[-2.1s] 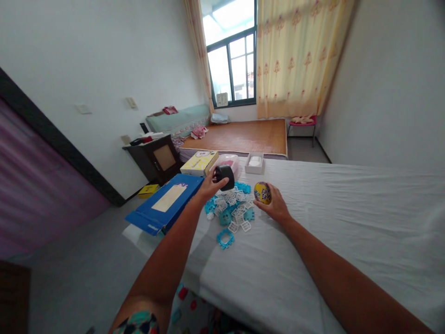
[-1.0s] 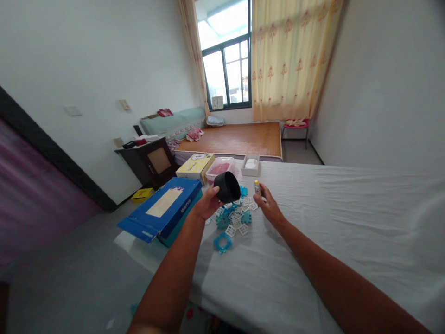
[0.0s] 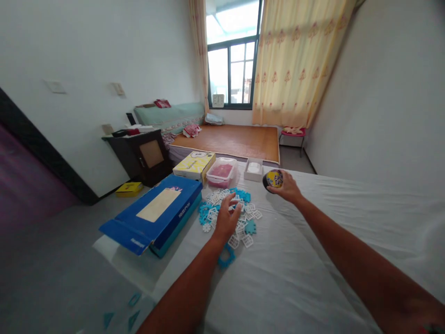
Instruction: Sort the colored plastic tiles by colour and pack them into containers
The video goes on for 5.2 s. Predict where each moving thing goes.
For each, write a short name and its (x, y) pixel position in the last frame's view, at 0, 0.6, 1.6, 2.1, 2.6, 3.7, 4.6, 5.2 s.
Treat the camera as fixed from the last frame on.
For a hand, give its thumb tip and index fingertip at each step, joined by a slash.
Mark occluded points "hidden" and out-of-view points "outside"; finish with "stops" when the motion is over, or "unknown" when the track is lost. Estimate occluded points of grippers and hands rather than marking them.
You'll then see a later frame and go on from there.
round black tin: (268, 181) (260, 175) (266, 175) stops
round yellow tin lid: (275, 179) (262, 170) (266, 170) stops
clear plastic lid: (222, 169) (222, 169) (231, 160) (276, 187) (284, 207) (282, 210) (284, 211) (342, 162)
clear plastic container: (222, 175) (222, 175) (222, 175) (226, 177) hidden (232, 174) (233, 169) (290, 217)
bunch of red plastic tiles: (222, 172) (222, 172) (222, 172) (226, 174) hidden (234, 190) (242, 210) (242, 210)
left hand: (241, 206)/(238, 194) (248, 219)/(257, 207) (237, 212)/(244, 203) (218, 179)/(217, 175) unknown
right hand: (267, 188)/(277, 171) (258, 167)/(262, 163) (243, 161)/(240, 156) (302, 186)/(299, 186) (308, 198)/(306, 197) (309, 199)/(305, 199) (311, 199)/(307, 199) (385, 177)/(375, 172)

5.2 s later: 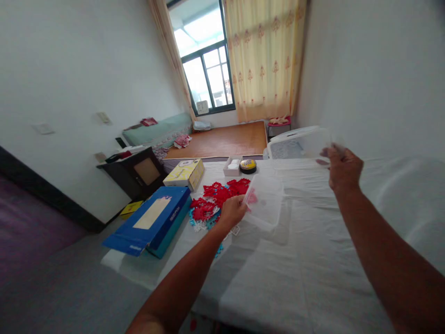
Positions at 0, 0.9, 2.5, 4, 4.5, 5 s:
clear plastic lid: (299, 145) (270, 195) (259, 162) (264, 160) stops
clear plastic container: (264, 201) (272, 204) (263, 168) stops
blue shoebox lid: (150, 216) (150, 216) (150, 216) (226, 169) (276, 172) (275, 175)
teal shoebox: (167, 235) (167, 235) (167, 235) (161, 225) (168, 204) (199, 184)
bunch of grey plastic tiles: hidden hidden hidden (146, 231) (159, 208) (209, 201)
left hand: (243, 205)/(248, 204) (247, 209)/(251, 198) (191, 217)/(195, 204) (127, 223)/(125, 222) (137, 196)/(140, 196) (186, 179)/(191, 173)
right hand: (328, 151)/(323, 148) (284, 221)/(271, 206) (263, 181)/(260, 168) (238, 185)/(238, 180) (291, 188)/(289, 186) (292, 188)/(289, 184)

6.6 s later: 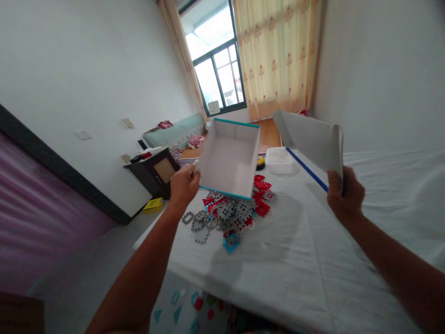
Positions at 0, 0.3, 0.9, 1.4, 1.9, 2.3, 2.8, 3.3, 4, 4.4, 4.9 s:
blue shoebox lid: (295, 171) (297, 171) (294, 203) (302, 205) (310, 202) (330, 157) (317, 156) (303, 154) stops
teal shoebox: (229, 159) (297, 227) (297, 241) (302, 242) (309, 233) (327, 175) (314, 172) (302, 169) stops
yellow cartoon shoebox lid: (198, 169) (198, 169) (198, 169) (198, 169) (198, 169) (198, 169) (198, 169) (198, 169) (192, 170) (195, 167) (206, 148)
white cardboard shoebox: (201, 179) (201, 179) (201, 179) (201, 179) (201, 179) (201, 179) (201, 179) (201, 179) (198, 183) (197, 190) (201, 182)
left hand: (200, 171)/(202, 165) (261, 211)/(268, 206) (262, 209)/(267, 205) (273, 216)/(274, 204) (280, 212)/(281, 203) (319, 205)/(316, 193) (226, 201)/(231, 197) (193, 184)/(185, 175) (191, 182)/(184, 169) (194, 180)/(194, 165) (190, 183)/(187, 184)

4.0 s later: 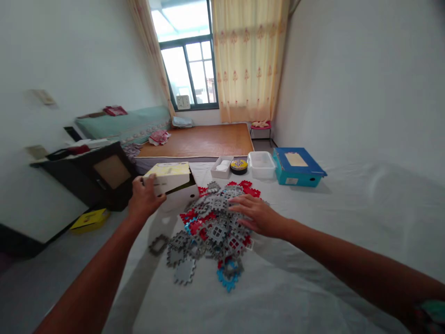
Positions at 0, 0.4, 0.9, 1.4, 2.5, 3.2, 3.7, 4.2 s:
yellow cartoon shoebox lid: (168, 176) (174, 172) (188, 148) (277, 159) (309, 173) (314, 172) (320, 171) (377, 147)
white cardboard shoebox: (177, 195) (178, 205) (179, 192) (174, 172) (214, 160) (215, 155) (206, 145) (293, 204)
bunch of lime green plastic tiles: hidden (178, 195) (176, 189) (172, 173) (215, 178) (220, 213) stops
left hand: (166, 194)/(156, 175) (172, 191)/(174, 170) (163, 194)/(158, 195) (155, 191)/(155, 188) (184, 181)/(182, 164) (183, 179)/(180, 163) (178, 173)/(166, 162) (264, 211)/(267, 203)
right hand: (240, 222)/(228, 212) (189, 191)/(186, 167) (203, 170)/(212, 164) (285, 191)/(287, 189) (319, 205)/(318, 207) (322, 204)/(322, 207) (325, 202)/(325, 206) (364, 198)/(379, 186)

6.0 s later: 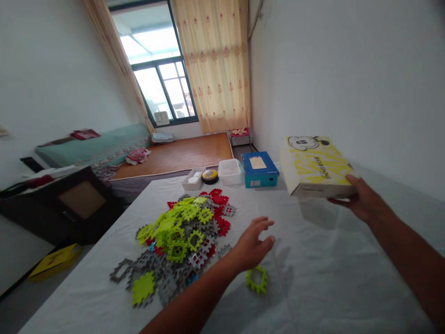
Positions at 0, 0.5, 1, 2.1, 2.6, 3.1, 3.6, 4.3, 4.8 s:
yellow cartoon shoebox lid: (317, 162) (290, 164) stops
white cardboard shoebox: (321, 188) (292, 177) stops
bunch of red plastic tiles: (219, 212) (219, 212) (219, 212) (212, 206) (218, 212) (210, 219) (216, 227) (204, 221) (219, 240)
bunch of grey plastic tiles: (174, 265) (174, 265) (174, 265) (193, 250) (186, 242) (195, 243) (199, 251) (197, 238) (188, 218)
bunch of lime green plastic tiles: (177, 227) (177, 227) (177, 227) (163, 223) (167, 223) (166, 220) (162, 216) (158, 215) (145, 220)
left hand: (275, 240)/(276, 225) (241, 265)/(250, 253) (245, 278)/(255, 264) (184, 237)/(183, 223) (136, 263)/(127, 251) (176, 248)/(160, 220) (176, 224)/(162, 202) (189, 257)/(177, 222) (170, 215)/(164, 199)
right hand: (342, 177)/(340, 170) (304, 164)/(305, 167) (308, 160)/(310, 159) (190, 218)/(187, 205) (213, 196)/(220, 189) unknown

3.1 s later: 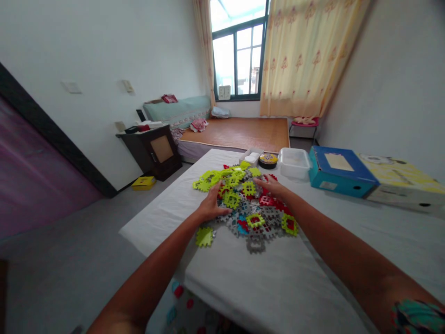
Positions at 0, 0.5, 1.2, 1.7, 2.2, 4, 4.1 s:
bunch of red plastic tiles: (271, 200) (275, 211) (263, 200) (276, 224) (276, 224) (331, 228) (342, 230)
bunch of grey plastic tiles: (250, 215) (253, 223) (247, 211) (243, 190) (227, 212) (267, 221) (265, 221)
bunch of lime green plastic tiles: (226, 184) (225, 179) (222, 177) (213, 177) (218, 180) (286, 196) (286, 196)
left hand: (230, 211)/(221, 181) (237, 191)/(227, 168) (240, 224)/(236, 190) (232, 181)/(229, 165) (209, 172)/(209, 172) (213, 191)/(214, 194) (215, 198)/(216, 200)

